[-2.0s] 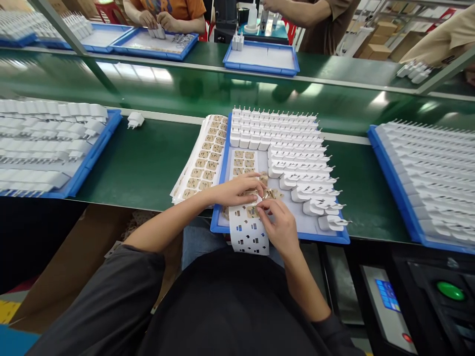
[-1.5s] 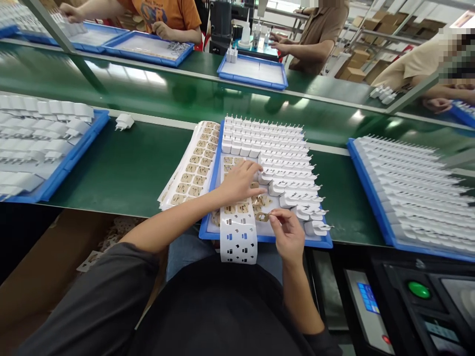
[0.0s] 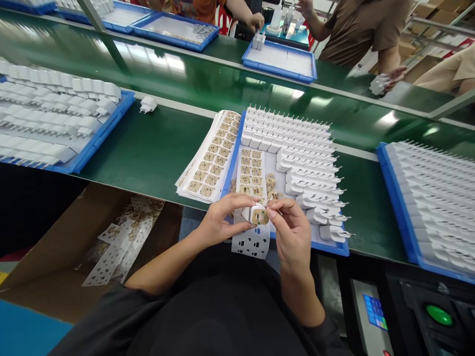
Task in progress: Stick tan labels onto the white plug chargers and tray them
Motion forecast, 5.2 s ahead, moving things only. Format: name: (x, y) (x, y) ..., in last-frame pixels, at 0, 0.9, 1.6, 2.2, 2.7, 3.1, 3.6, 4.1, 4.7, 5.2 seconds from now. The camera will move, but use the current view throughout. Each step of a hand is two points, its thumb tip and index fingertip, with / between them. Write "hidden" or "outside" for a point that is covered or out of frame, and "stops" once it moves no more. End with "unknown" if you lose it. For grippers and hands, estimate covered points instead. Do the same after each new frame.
label backing strip: (252, 196) (252, 196) (252, 196) (252, 196) (252, 196) (252, 196) (271, 209) (268, 213) (267, 213) (263, 216)
white plug charger: (255, 214) (252, 212) (252, 210) (189, 145) (153, 99) (162, 105) stops
tan label: (259, 215) (255, 214) (254, 216) (278, 194) hidden hidden hidden hidden hidden hidden
left hand: (255, 225)/(258, 206) (253, 225)/(254, 208) (253, 222)/(254, 210) (198, 148)/(194, 139) (167, 102)/(159, 99) (203, 126)/(203, 121) (272, 194)/(281, 194) (275, 194)/(284, 191) (270, 202)/(286, 197) (266, 206)/(283, 201)
right hand: (269, 209)/(271, 209) (267, 209)/(269, 203) (263, 209)/(262, 204) (279, 199)/(282, 189) (279, 203)/(279, 193) (268, 206)/(268, 200) (274, 208)/(273, 197) (271, 201)/(268, 194) (276, 203)/(272, 203) (268, 207)/(262, 207)

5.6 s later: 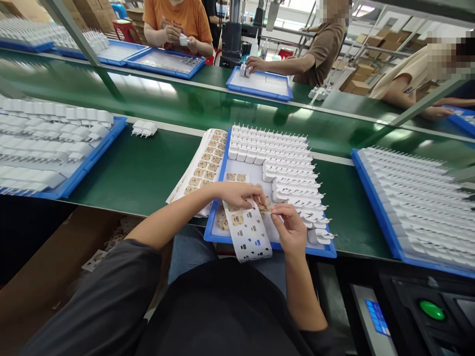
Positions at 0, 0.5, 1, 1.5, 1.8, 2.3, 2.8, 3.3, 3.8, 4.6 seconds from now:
label backing strip: (244, 220) (243, 204) stops
white plug charger: (266, 171) (271, 171) (250, 213) (244, 221) (244, 226) (242, 227) (242, 225) (241, 222) (238, 227) (237, 224)
tan label: (265, 211) (267, 211) (253, 231) (252, 230) (249, 228) (246, 228) (246, 227) (244, 227) (244, 230) (243, 224)
left hand: (253, 206)/(264, 203) (268, 179)/(272, 171) (242, 211)/(247, 199) (246, 233)/(252, 210) (247, 239)/(254, 217) (247, 240)/(255, 218) (247, 239)/(251, 216) (247, 235)/(250, 216) (247, 242)/(249, 217) (246, 234)/(246, 215)
right hand: (274, 215)/(272, 214) (273, 215)/(268, 213) (261, 231)/(267, 217) (260, 227)/(257, 226) (257, 223)/(253, 224) (254, 224)/(251, 226) (257, 219)/(257, 215) (253, 219)/(250, 218) (252, 228)/(250, 227) (250, 219)/(250, 217)

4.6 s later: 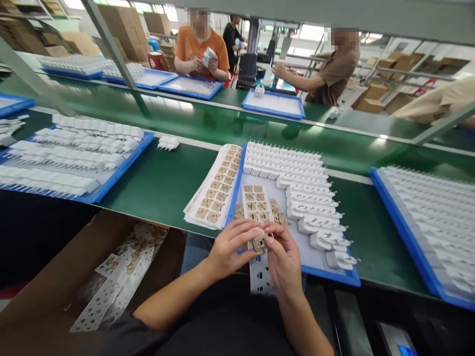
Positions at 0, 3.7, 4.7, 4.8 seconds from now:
label backing strip: (258, 220) (258, 220) (268, 254) (267, 253)
white plug charger: (258, 241) (183, 146) stops
right hand: (267, 237)/(267, 235) (298, 236)/(294, 229) (283, 235)/(278, 227) (281, 235)/(277, 227)

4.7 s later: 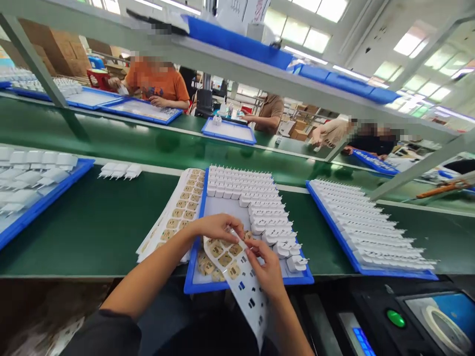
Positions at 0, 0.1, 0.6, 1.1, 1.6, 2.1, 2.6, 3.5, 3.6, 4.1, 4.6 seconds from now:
label backing strip: (236, 274) (235, 273) (226, 265) (223, 266) (232, 270) stops
white plug charger: hidden hidden hidden hidden hidden (262, 229) (230, 245) (226, 260) stops
tan label: (236, 250) (236, 250) (231, 249) (229, 249) (242, 263) (245, 256) (242, 263) (236, 261) (234, 259) stops
left hand: (239, 245)/(242, 241) (238, 246)/(243, 241) (238, 241)/(244, 235) (236, 241)/(246, 234) (248, 243)/(249, 229) (260, 234)/(260, 224) (227, 249)/(224, 230) (230, 270)/(232, 248) stops
right hand: (248, 250)/(243, 243) (247, 250)/(242, 243) (240, 249)/(232, 239) (235, 247)/(231, 249) (251, 259)/(248, 263) (248, 264)/(244, 268) (249, 261)/(247, 263) (243, 254)/(244, 253) (240, 252)/(241, 252) (239, 252)/(240, 252) (234, 255)/(238, 252)

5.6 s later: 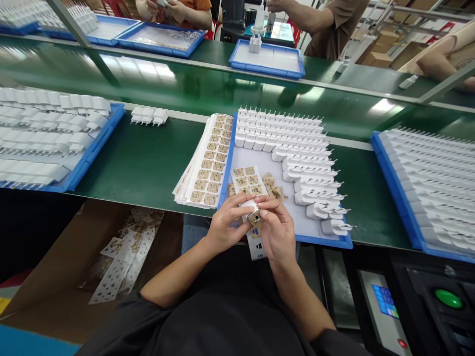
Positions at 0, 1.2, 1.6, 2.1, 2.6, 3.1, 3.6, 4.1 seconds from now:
label backing strip: (251, 198) (251, 198) (251, 198) (258, 213) (259, 210) (265, 212) (255, 198) (255, 198)
white plug charger: (251, 213) (169, 115) (167, 111) (171, 119) stops
white plug charger: hidden hidden hidden (302, 199) (302, 199) (302, 199) (302, 198) (263, 210)
tan label: (254, 217) (270, 189) hidden hidden hidden hidden hidden hidden
tan label: hidden hidden hidden hidden (263, 228) (271, 242) (282, 232) (270, 234)
left hand: (255, 220)/(255, 211) (181, 119)/(175, 118) (182, 113)/(169, 109) (258, 232)/(261, 217) (254, 231)/(258, 219) (274, 208)/(276, 196) (306, 206)/(305, 194) (256, 210)/(259, 203)
right hand: (261, 210)/(260, 209) (274, 197)/(271, 193) (275, 198)/(270, 194) (270, 214)/(266, 209) (262, 229)/(260, 230) (282, 236)/(280, 238) (295, 230)/(290, 231) (277, 226)/(276, 226)

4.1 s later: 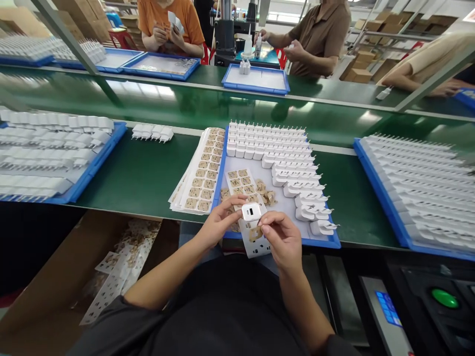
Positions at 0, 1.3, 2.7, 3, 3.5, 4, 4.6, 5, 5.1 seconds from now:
white plug charger: (251, 212) (244, 219) (239, 217) (239, 217) (238, 218) (219, 196) (175, 129) (177, 133) (177, 133)
tan label: (255, 232) (248, 221) (243, 222) (242, 222) (241, 219) (267, 195) (264, 193) hidden hidden
left hand: (243, 211)/(247, 205) (248, 228)/(249, 212) (248, 224)/(244, 212) (247, 224)/(244, 215) (247, 228)/(241, 213) (226, 203)/(219, 189) (186, 126)/(181, 129) (212, 146)/(206, 142) (230, 176)/(230, 170)
right hand: (262, 224)/(261, 225) (257, 215)/(257, 215) (249, 214)/(250, 212) (249, 214)/(249, 212) (248, 215)/(245, 208) (270, 200)/(272, 191) (268, 200)/(265, 195) (268, 200)/(266, 197) (264, 204)/(261, 199)

